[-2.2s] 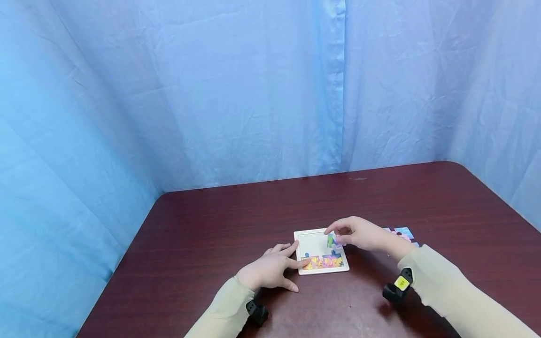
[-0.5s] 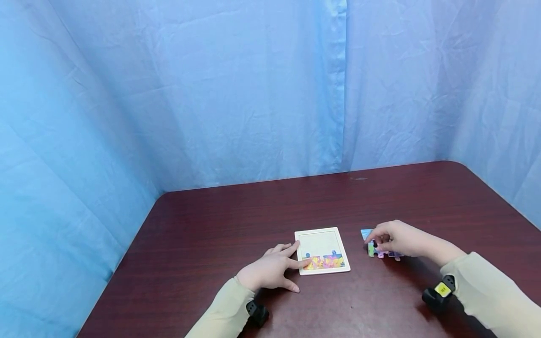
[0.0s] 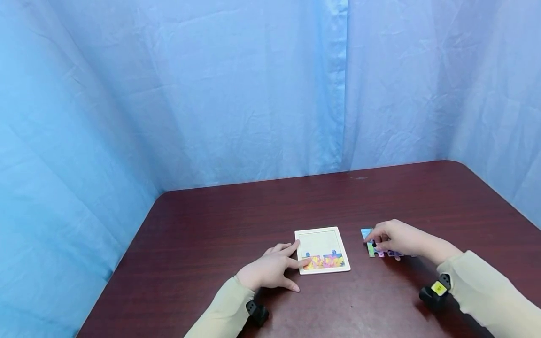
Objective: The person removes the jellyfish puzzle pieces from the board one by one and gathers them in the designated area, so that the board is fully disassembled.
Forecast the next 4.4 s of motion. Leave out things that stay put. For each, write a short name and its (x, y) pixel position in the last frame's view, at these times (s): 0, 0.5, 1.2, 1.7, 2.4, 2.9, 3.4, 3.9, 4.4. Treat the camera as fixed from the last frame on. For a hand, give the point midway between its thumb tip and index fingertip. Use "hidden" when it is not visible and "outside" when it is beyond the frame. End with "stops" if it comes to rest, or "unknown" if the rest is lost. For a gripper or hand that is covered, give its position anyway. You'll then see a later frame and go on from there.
right hand: (371, 246) (371, 245) (371, 246) (372, 247) (367, 243) (350, 245) (337, 253) (335, 258) (336, 259)

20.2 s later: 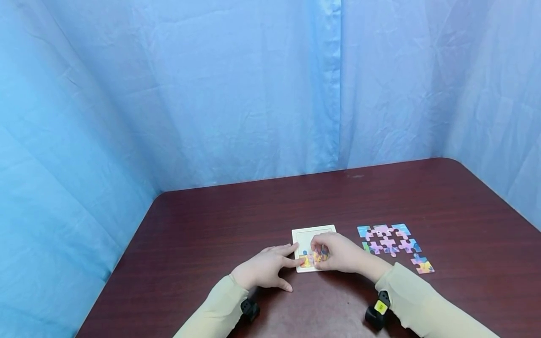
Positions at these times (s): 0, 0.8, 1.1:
orange and pink edge puzzle piece: (320, 258) (326, 260) (337, 263)
right hand: (320, 259) (324, 260) (334, 263)

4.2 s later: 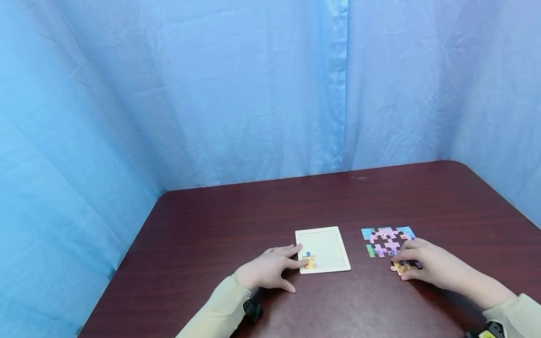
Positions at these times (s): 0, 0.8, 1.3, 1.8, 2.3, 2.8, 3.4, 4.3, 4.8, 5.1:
right hand: (396, 270) (393, 267) (378, 262) (355, 265) (337, 264) (323, 256) (315, 256) stops

